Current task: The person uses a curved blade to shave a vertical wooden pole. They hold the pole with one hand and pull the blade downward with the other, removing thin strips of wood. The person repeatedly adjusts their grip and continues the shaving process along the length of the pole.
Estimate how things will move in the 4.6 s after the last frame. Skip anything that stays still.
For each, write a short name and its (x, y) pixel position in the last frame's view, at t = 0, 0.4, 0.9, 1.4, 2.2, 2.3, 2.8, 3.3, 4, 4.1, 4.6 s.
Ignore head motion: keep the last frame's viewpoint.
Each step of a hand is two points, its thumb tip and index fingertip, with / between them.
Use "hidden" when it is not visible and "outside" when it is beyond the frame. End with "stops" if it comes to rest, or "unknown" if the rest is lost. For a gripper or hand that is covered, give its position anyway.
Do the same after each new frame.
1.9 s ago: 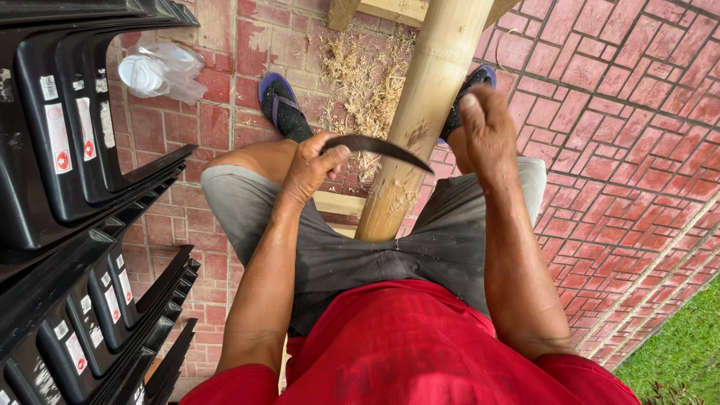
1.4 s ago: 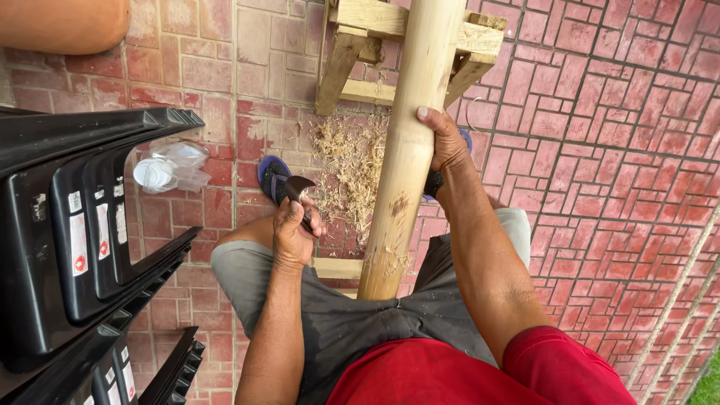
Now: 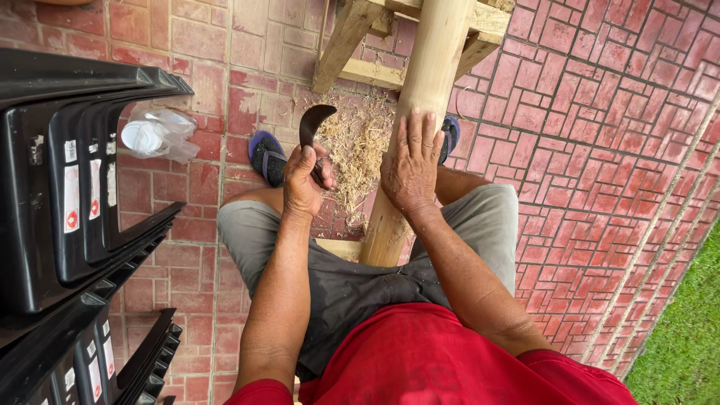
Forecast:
curved dark blade: (308, 126) (320, 108) (400, 118) (405, 125) (305, 127) (301, 127) (323, 151) (326, 133) (340, 126) (341, 119) (381, 151)
bamboo pole: (422, 104) (411, 116) (405, 147) (404, 153) (406, 171) (413, 174) (428, 162) (433, 156) (422, 157) (420, 151) (419, 134)
left hand: (305, 151)/(319, 154) (313, 140)/(323, 148) (374, 131)/(364, 135) (379, 132)/(370, 131) (302, 153)/(309, 163) (302, 162)/(310, 170) (313, 180)/(313, 191) (318, 164)/(316, 174) (319, 162)/(316, 167) (319, 164)/(314, 169) (357, 165)/(347, 165)
right hand: (388, 158)/(404, 122) (380, 156)/(434, 123) (376, 159)/(425, 131) (373, 159)/(430, 134) (392, 177)/(411, 147) (400, 188)/(409, 157) (386, 184)/(429, 155) (389, 172)/(436, 145) (377, 206)/(415, 162) (374, 218)/(407, 174) (419, 191)/(421, 178)

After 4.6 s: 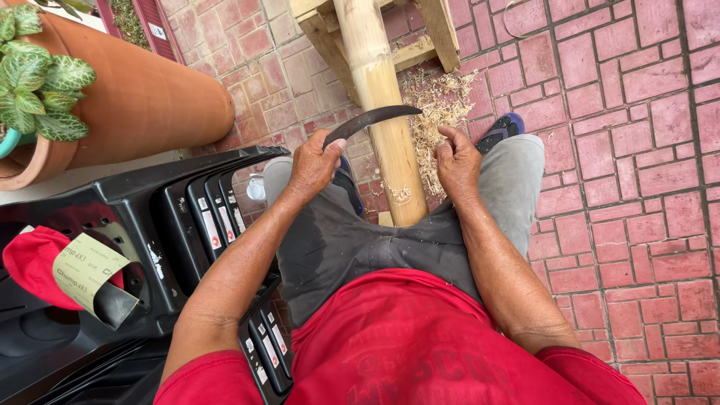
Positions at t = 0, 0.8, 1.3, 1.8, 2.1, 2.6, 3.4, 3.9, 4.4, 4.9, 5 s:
curved dark blade: (362, 120) (376, 121) (379, 91) (374, 55) (377, 48) (377, 68) (375, 80) (374, 63) (376, 62) (378, 74) (376, 60)
left hand: (340, 141)/(338, 145) (364, 136)/(359, 141) (364, 101)/(357, 105) (360, 80)/(350, 84) (361, 79)/(351, 82) (363, 84)/(352, 86) (362, 86)/(354, 90) stops
right hand: (439, 140)/(440, 127) (402, 109)/(408, 85) (404, 70)/(413, 50) (400, 50)/(408, 41) (401, 48)/(409, 39) (399, 46)/(410, 36) (399, 45)/(409, 41) (398, 50)/(410, 41) (404, 55)/(412, 47) stops

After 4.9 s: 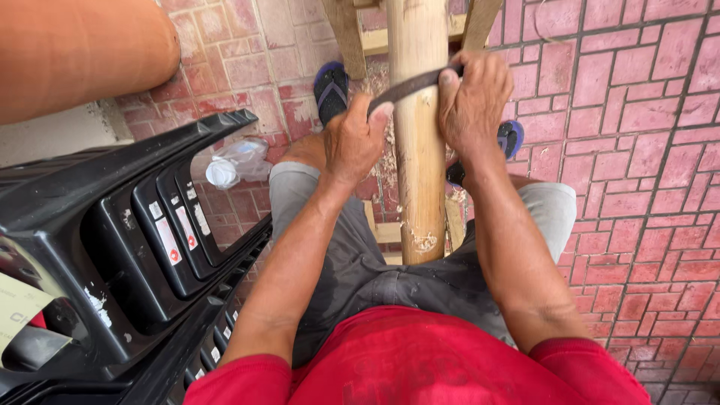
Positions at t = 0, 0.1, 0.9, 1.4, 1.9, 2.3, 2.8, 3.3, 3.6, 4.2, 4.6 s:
curved dark blade: (408, 87) (408, 67) (414, 42) (404, 71) (410, 59) (407, 98) (406, 79) (400, 88) (401, 90) (407, 72) (403, 107)
left hand: (386, 103)/(372, 105) (386, 105)/(373, 106) (388, 65)/(379, 61) (384, 80)/(378, 86) (387, 99)/(378, 104) (390, 99)/(375, 103) (386, 102)/(374, 98) (381, 106)/(370, 104) (387, 95)/(367, 98) (389, 89)/(366, 92) (388, 118)/(365, 120)
right hand: (444, 68)/(455, 56) (442, 70)/(455, 60) (460, 36)/(472, 19) (435, 46)/(460, 29) (442, 62)/(457, 49) (448, 64)/(462, 54) (445, 65)/(456, 51) (434, 72)/(450, 57) (431, 82)/(445, 76) (433, 78)/(448, 70) (429, 106)/(443, 102)

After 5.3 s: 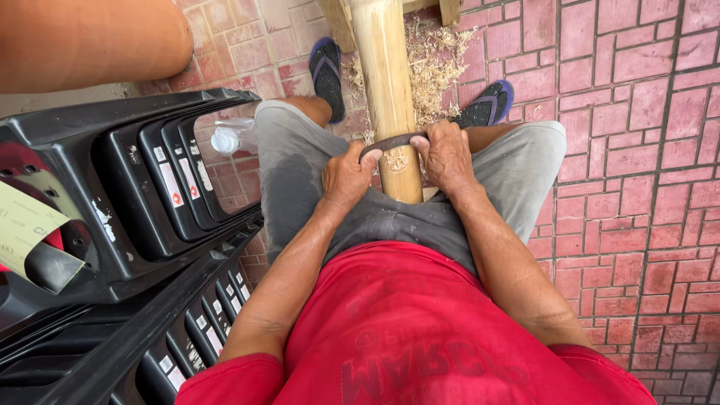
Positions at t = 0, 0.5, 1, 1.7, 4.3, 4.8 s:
curved dark blade: (391, 142) (387, 102) (392, 67) (387, 9) (383, 34) (396, 106)
left hand: (378, 141)/(363, 144) (373, 113)/(359, 121) (378, 84)/(358, 92) (376, 19)/(355, 26) (384, 48)/(367, 45) (386, 121)/(367, 128)
right hand: (412, 130)/(426, 126) (404, 98)/(422, 88) (415, 62)/(425, 49) outside (422, 28)/(435, 16) (419, 105)/(435, 89)

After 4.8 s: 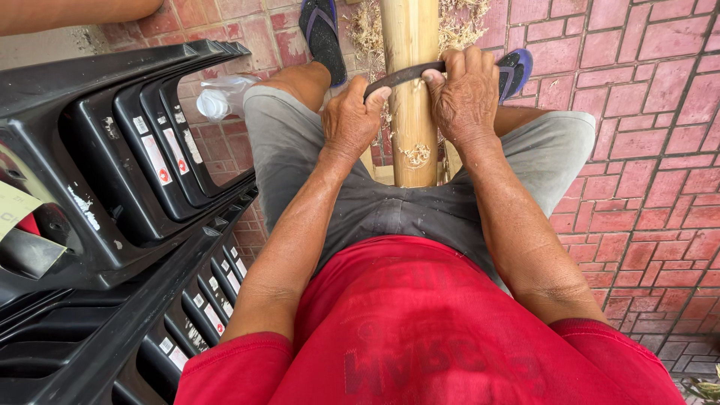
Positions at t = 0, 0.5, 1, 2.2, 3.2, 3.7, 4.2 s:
curved dark blade: (401, 75) (405, 100) outside outside (406, 141) (410, 44) outside
left hand: (389, 92)/(367, 98) (393, 109)/(375, 116) (397, 12)/(382, 11) (391, 14)/(368, 22) (391, 147)/(378, 146) (391, 66)/(373, 71) (376, 24)/(362, 38)
right hand: (426, 76)/(445, 59) (430, 97)/(446, 78) (449, 1)/outside outside (432, 135)/(449, 128) (440, 46)/(459, 34) outside

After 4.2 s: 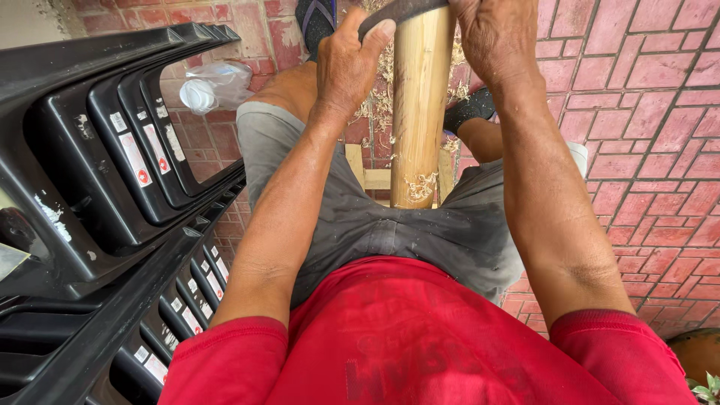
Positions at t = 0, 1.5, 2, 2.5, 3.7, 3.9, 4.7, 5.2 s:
curved dark blade: (399, 9) (417, 14) outside outside (416, 86) (408, 130) (414, 112) outside
left hand: (387, 33)/(370, 44) (395, 12)/(379, 13) (394, 11)/(376, 10) (393, 19)/(380, 22) (393, 105)/(381, 106) (391, 124)/(379, 122) (397, 113)/(385, 110) (403, 14)/(387, 19)
right hand: (450, 4)/outside outside outside outside/(477, 3) (454, 89)/(471, 88) (444, 114)/(458, 108) (448, 101)/(467, 96) outside

